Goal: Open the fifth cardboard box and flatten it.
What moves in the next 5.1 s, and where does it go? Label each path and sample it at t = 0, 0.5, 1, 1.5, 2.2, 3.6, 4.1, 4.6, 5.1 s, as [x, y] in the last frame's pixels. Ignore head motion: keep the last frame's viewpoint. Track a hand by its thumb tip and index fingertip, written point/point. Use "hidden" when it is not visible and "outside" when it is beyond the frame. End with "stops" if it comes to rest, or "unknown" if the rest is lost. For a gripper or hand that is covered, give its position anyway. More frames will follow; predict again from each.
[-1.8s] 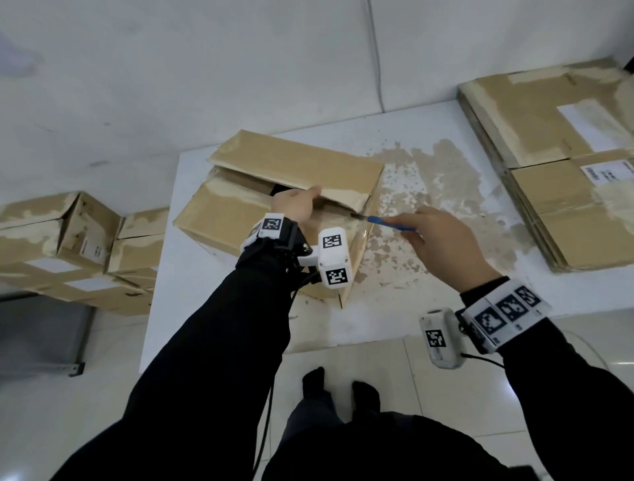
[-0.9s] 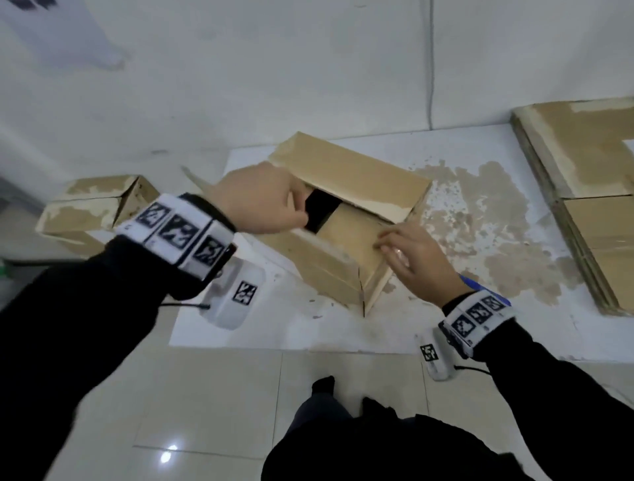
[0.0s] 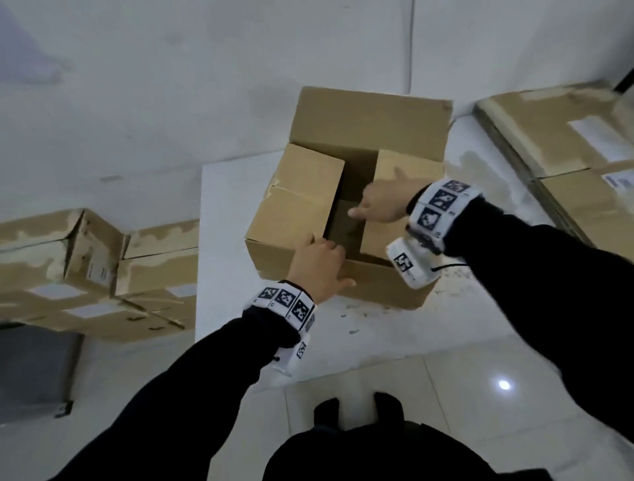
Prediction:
brown cardboard box with white label: [352, 203] [343, 224] [338, 176] [316, 164] [321, 185] [307, 191] [296, 193] [314, 174] [331, 234]
left hand: [357, 278]/[334, 261] [291, 251]/[267, 201] [290, 183]/[285, 152] [392, 179]/[369, 123] [299, 249]/[299, 176] [368, 216]/[305, 168] [362, 232]/[304, 181] [368, 205]/[336, 151] [363, 255]/[347, 223]
right hand: [347, 209]/[365, 213] [423, 234]/[449, 235] [401, 238]/[439, 211] [312, 295]/[344, 260] [425, 168]/[413, 172] [362, 156]/[367, 133] [386, 114]/[389, 111] [408, 236]/[405, 220] [413, 244]/[419, 239]

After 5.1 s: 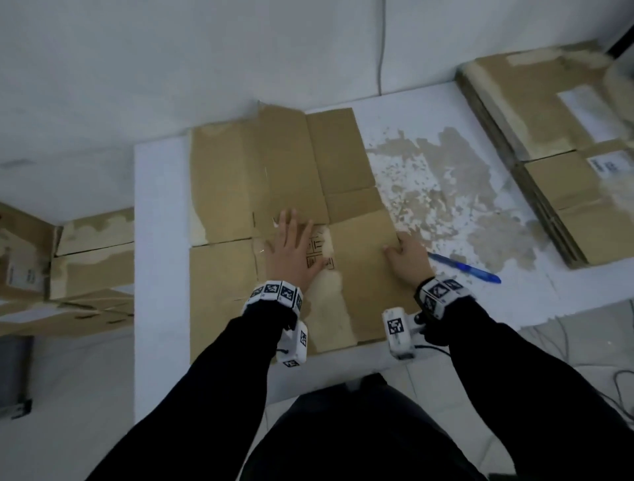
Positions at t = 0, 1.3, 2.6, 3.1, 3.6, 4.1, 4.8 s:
brown cardboard box with white label: [292, 233] [285, 221] [511, 193] outside outside outside outside
left hand: [328, 258]/[310, 220] [287, 207]/[280, 182] [371, 160]/[363, 166] [535, 137]/[519, 144] [563, 158]/[517, 134] [550, 281]/[560, 290] outside
right hand: [384, 245]/[392, 236] [286, 203]/[289, 179] [605, 153]/[601, 150] outside [629, 177]/outside [619, 203]/[605, 205] [390, 439]/[387, 440]

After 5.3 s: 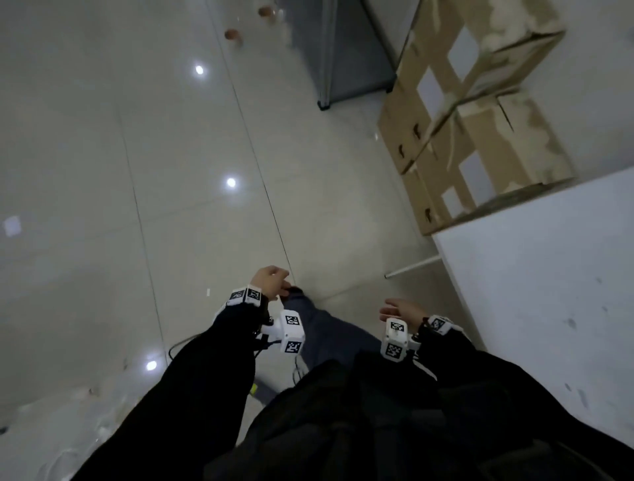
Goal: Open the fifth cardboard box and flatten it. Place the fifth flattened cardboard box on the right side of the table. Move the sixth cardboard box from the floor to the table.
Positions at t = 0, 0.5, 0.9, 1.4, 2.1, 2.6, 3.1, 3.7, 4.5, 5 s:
brown cardboard box with torn, taped seams: [485, 45] [485, 45] [485, 45] [472, 56] [483, 50] [578, 88] outside outside outside outside
left hand: [286, 273]/[289, 276] [195, 201]/[198, 207] [303, 73]/[302, 82] outside outside outside outside outside outside outside
right hand: [386, 301]/[380, 304] [365, 175]/[362, 178] [423, 149]/[418, 155] [524, 51]/[519, 78] [555, 6]/[539, 32] outside outside outside outside outside

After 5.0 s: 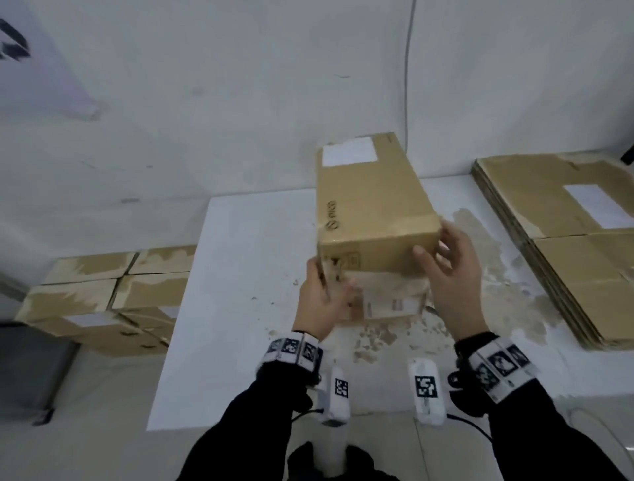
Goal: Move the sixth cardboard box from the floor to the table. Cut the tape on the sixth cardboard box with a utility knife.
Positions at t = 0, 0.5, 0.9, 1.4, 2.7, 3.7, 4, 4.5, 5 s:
blue utility knife: [484, 335] [484, 335] [436, 298] [299, 190] [287, 198] [336, 298] [336, 306] [336, 310] [346, 309]
brown cardboard box with torn, taped seams: [374, 223] [316, 236] [302, 244] [279, 241] [268, 238] [291, 243] [288, 242] stops
left hand: [356, 275]/[330, 249] [285, 253]/[256, 226] [273, 282]/[245, 260] [264, 245]/[260, 223] [259, 246]/[259, 220] [268, 246]/[275, 232] [291, 270]/[306, 261] [305, 267]/[299, 258] [306, 263]/[298, 259]
right hand: [421, 245]/[440, 219] [429, 299]/[433, 283] [440, 310]/[449, 310] [305, 193]/[306, 193] [286, 200]/[289, 200] [339, 310]/[331, 303] [339, 317]/[333, 306] [340, 310]/[328, 296] [349, 307]/[334, 297]

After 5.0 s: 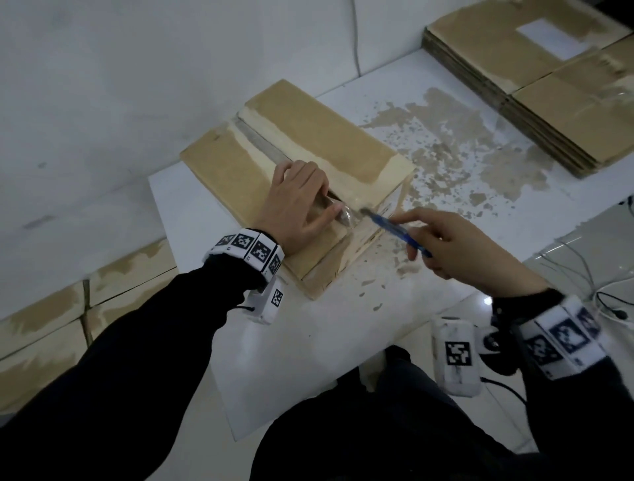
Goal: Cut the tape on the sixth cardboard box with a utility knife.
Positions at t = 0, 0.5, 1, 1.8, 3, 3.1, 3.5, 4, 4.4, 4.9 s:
blue utility knife: [394, 230] [378, 232] [408, 229] [425, 218] [444, 153] [443, 183] [435, 162] [445, 177] [436, 165] [460, 154]
brown cardboard box with torn, taped seams: [299, 183] [302, 185] [310, 174] [329, 164] [342, 184] [324, 190] [316, 193] [324, 190] [314, 194] [326, 179]
left hand: [339, 198]/[321, 199] [331, 199]/[325, 200] [330, 190]/[333, 206] [346, 178]/[336, 184] [324, 180]/[309, 156] [367, 183]/[343, 168] [375, 179]/[341, 177] [373, 158]/[348, 164] [360, 172]/[340, 174] [364, 147]/[364, 158]
right hand: [410, 224]/[386, 221] [396, 232]/[380, 226] [405, 232]/[389, 226] [419, 223]/[407, 225] [433, 166]/[431, 180] [429, 187]/[424, 198] [438, 158]/[425, 163] [439, 169]/[425, 179] [440, 164]/[425, 165] [448, 164]/[432, 163]

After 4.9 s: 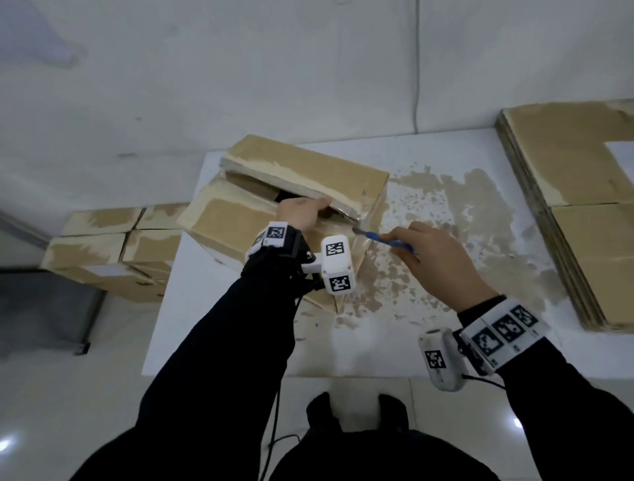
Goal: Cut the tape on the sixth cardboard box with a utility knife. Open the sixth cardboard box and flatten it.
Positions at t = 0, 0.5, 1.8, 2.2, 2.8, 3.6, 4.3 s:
blue utility knife: [382, 239] [376, 229] [477, 256] [487, 284] stops
brown cardboard box with torn, taped seams: [287, 210] [300, 216] [351, 201] [353, 205] [334, 208] [327, 216] [345, 212]
left hand: [334, 198]/[329, 207] [335, 199]/[331, 213] [385, 208]/[353, 210] [361, 182]/[326, 199] [300, 244]/[269, 212] [329, 220]/[300, 212] [309, 140]/[291, 118]
right hand: [395, 244]/[385, 237] [398, 252]/[385, 238] [466, 248]/[464, 247] [402, 252]/[398, 218] [390, 194]/[402, 184] [392, 218]/[450, 213] [412, 255]/[447, 241]

